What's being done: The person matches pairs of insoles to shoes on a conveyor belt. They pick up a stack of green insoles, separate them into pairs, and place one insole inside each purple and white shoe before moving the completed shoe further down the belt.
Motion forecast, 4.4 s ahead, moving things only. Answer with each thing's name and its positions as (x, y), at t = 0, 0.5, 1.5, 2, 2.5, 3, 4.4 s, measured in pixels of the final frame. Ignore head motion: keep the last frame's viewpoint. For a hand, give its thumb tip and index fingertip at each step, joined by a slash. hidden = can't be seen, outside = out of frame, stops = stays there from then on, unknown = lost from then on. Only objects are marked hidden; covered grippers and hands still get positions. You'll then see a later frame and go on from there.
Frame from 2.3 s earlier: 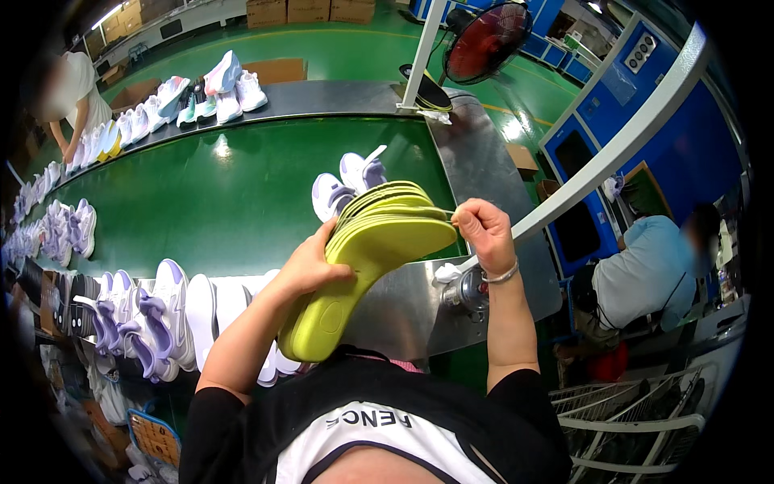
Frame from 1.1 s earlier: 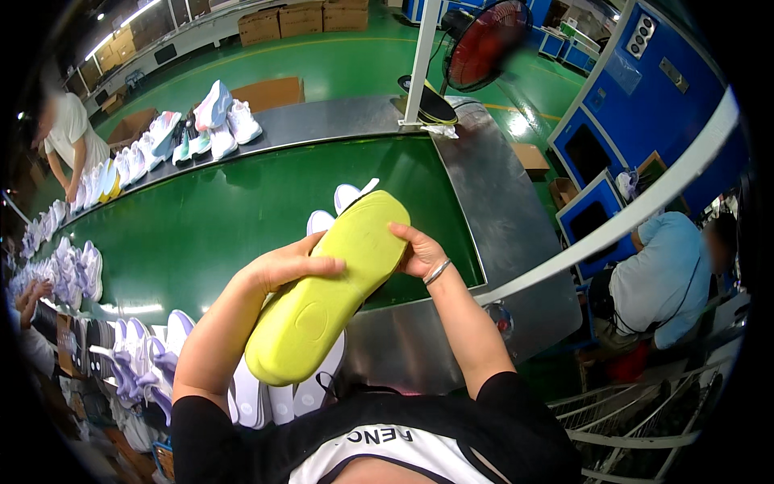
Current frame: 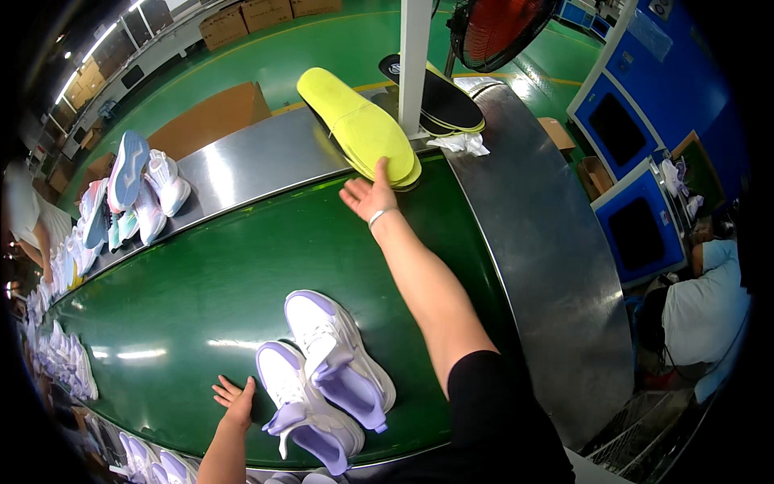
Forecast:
stack of green and black insoles: (440, 99) (440, 99) (429, 103) (433, 103) (504, 102) hidden outside
single black-topped insole: hidden hidden hidden hidden hidden (544, 25) outside
crumpled white cloth: (460, 144) (460, 144) (460, 144) (460, 144) (482, 155) hidden (345, 401)
right hand: (383, 158)/(367, 175) (479, 118)/(502, 124) (445, 108)/(448, 109) (458, 114)/(476, 106) (547, 85)/(541, 85) unknown

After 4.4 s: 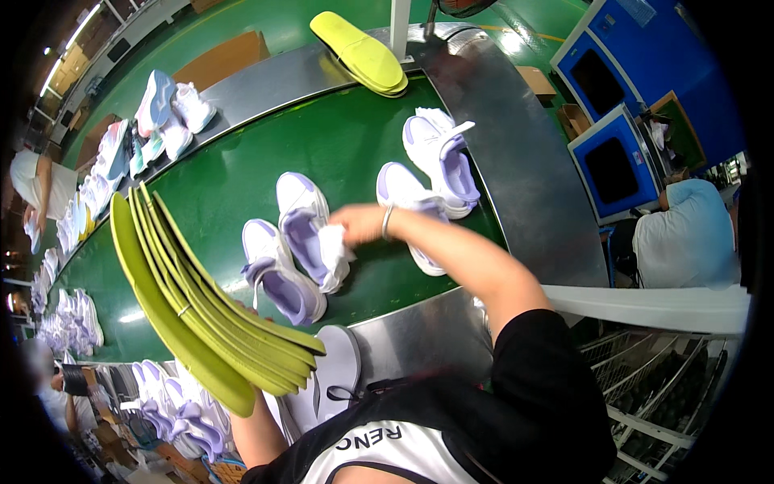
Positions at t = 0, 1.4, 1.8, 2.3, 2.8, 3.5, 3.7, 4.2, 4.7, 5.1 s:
stack of green and black insoles: (200, 309) (291, 222) (265, 326) (344, 384) (432, 404) (426, 411) (403, 403) (386, 419) (406, 436) (369, 414)
single black-topped insole: (163, 317) (270, 229) (260, 327) (323, 387) (424, 409) (417, 415) (390, 411) (372, 425) (413, 432) (477, 421)
crumpled white cloth: (335, 254) (488, 105) stops
left hand: (198, 338)/(215, 298) (285, 273)/(309, 237) (281, 379)/(291, 314) (320, 421)/(346, 384) (395, 450)/(410, 392) (390, 450)/(402, 407) (364, 441)/(384, 403) (350, 455)/(372, 418) (408, 463)/(400, 411) (355, 438)/(374, 394)
right hand: (340, 246)/(331, 242) (336, 184)/(321, 166) (333, 347)/(320, 346) (442, 392)/(446, 393) (423, 397)/(421, 393) (429, 396)/(428, 391) (429, 388)/(431, 382) (473, 413)/(464, 409) (451, 446)/(459, 422) (492, 429)/(484, 422)

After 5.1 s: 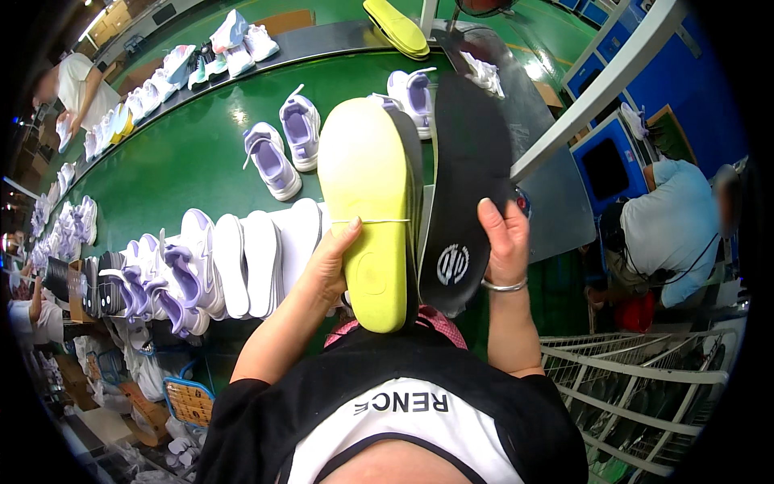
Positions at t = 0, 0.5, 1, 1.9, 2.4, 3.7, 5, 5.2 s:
stack of green and black insoles: (369, 214) (366, 203) (404, 174) (370, 171) (368, 175) (377, 246) (452, 235) (452, 235)
single black-topped insole: (466, 194) (411, 178) (476, 132) (415, 130) hidden hidden hidden hidden
purple and white shoe: (272, 161) (272, 161) (272, 161) (272, 161) (272, 161) (272, 161) (283, 149) (289, 142)
purple and white shoe: (301, 131) (301, 131) (301, 131) (301, 131) (301, 131) (301, 131) (314, 136) (322, 130)
left hand: (354, 219)/(375, 212) (348, 208)/(369, 194) (357, 225)/(389, 179) (326, 213)/(366, 170) (353, 174)/(350, 139) (371, 200)/(371, 196) (322, 166)/(320, 156) (334, 166)/(330, 155)
right hand: (481, 200)/(473, 205) (430, 225)/(431, 204) (419, 165)/(412, 168) (452, 117)/(440, 107) (422, 200)/(406, 191) (414, 112)/(412, 93) (413, 108)/(418, 97) (413, 50)/(431, 51)

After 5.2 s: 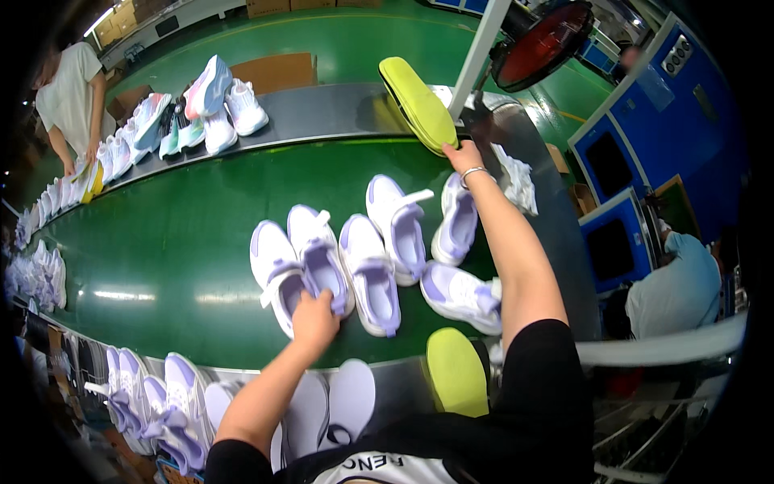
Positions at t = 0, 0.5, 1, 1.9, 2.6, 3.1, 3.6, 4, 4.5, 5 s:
banded stack of green insoles: (418, 105) (415, 103) (436, 91) (411, 441) (424, 424) (438, 418) (429, 432) stops
stack of green and black insoles: (457, 373) (457, 373) (457, 373) (457, 373) (466, 384) (479, 374) (469, 425) (478, 426) stops
purple and white shoe: (278, 273) (265, 277) (274, 274) (259, 282) stops
purple and white shoe: (319, 259) (310, 260) (315, 262) (296, 259) stops
left hand: (335, 314)/(330, 299) (327, 328)/(318, 316) (298, 307)/(293, 283) (408, 460)/(406, 412) (428, 424)/(413, 407) (438, 417)/(422, 400) unknown
right hand: (440, 146)/(459, 144) (433, 125)/(438, 134) (513, 91)/(485, 75) (495, 322)/(485, 317) (461, 436)/(485, 406) (476, 432)/(494, 399) outside/(401, 473) outside (212, 458)/(210, 443) (195, 443)/(198, 439)

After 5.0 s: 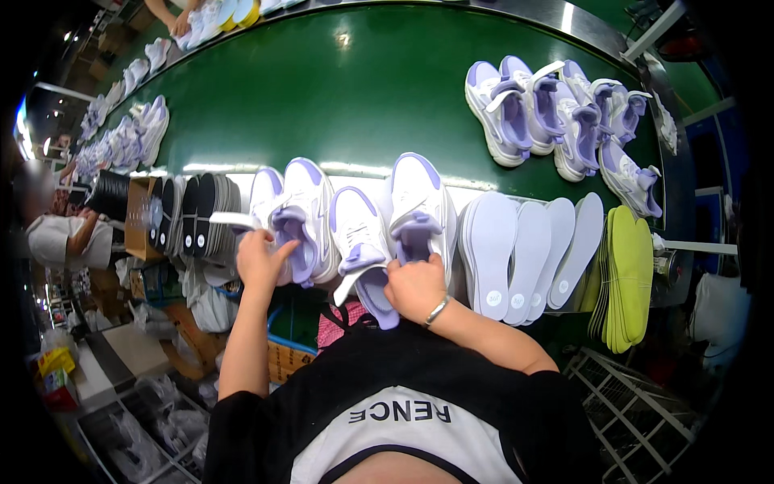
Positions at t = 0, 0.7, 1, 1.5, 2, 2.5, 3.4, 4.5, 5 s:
purple and white shoe: (363, 252) (384, 108) stops
purple and white shoe: (420, 218) (426, 87) stops
purple and white shoe: (266, 218) (308, 118) (320, 115) (316, 127) (317, 124) (316, 124) (321, 130) (259, 115) (250, 112)
purple and white shoe: (307, 220) (350, 115) (359, 109) (351, 104) (351, 104) (351, 104) (351, 104) (351, 104) (344, 117)
pale lavender insole: (491, 254) (491, 254) (408, 222) (401, 221) (325, 139) (336, 138) hidden hidden hidden
pale lavender insole: (528, 261) (528, 261) (528, 261) (528, 261) (528, 261) (528, 261) (528, 261) (528, 261) (477, 246)
left hand: (296, 246)/(265, 237) (331, 117)/(315, 107) (353, 116)/(344, 116) (316, 113)/(312, 100) (318, 98)/(323, 108) (318, 97)/(325, 111) (316, 103)/(324, 113) (238, 81)/(243, 83) (341, 91)/(336, 83)
right hand: (396, 282)/(402, 276) (428, 173)/(443, 163) (381, 259)/(411, 233) (380, 253)/(402, 242) (335, 143)/(338, 142) (331, 150)/(337, 147) (334, 158)/(341, 160) (412, 202)/(424, 189) (462, 270)/(480, 271)

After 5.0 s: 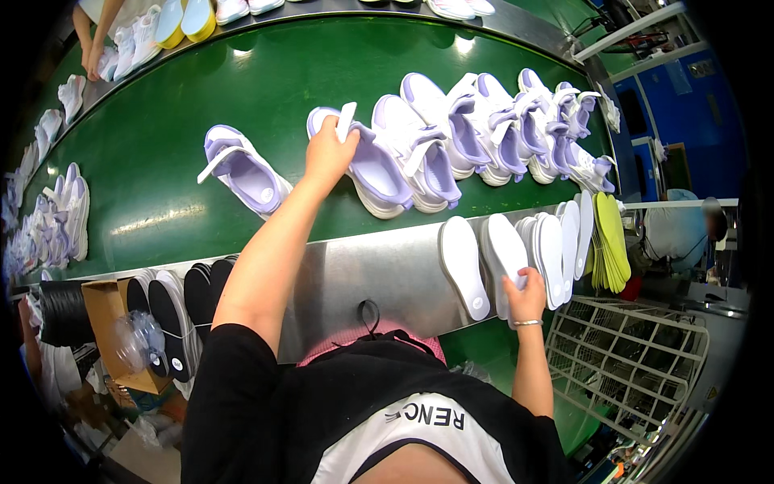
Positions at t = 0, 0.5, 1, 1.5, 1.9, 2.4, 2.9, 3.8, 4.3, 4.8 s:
purple and white shoe: (360, 161) (351, 173) (343, 164) (343, 171) (332, 164) (338, 165) stops
pale lavender insole: (508, 257) (373, 196) hidden hidden hidden hidden hidden hidden hidden hidden
small stack of pale lavender insoles: (584, 234) (584, 234) (584, 234) (584, 234) (584, 234) (600, 241) (577, 232) (589, 251) (584, 238) (604, 240)
left hand: (360, 133)/(345, 123) (348, 150)/(339, 152) (332, 149)/(327, 147) (335, 151)/(328, 150) (327, 145)/(319, 145) (491, 212)/(488, 193) (541, 256)/(514, 229) (547, 261)/(516, 254) (551, 260)/(520, 258) (461, 237)/(446, 220)
right hand: (504, 280)/(517, 275) (376, 195)/(378, 190) (359, 196)/(359, 194) (357, 194)/(357, 190) (366, 225)/(359, 213) (578, 223)/(590, 213) (565, 261)/(581, 240) (596, 245)/(607, 235) (573, 257)/(591, 239) (596, 251)/(599, 236)

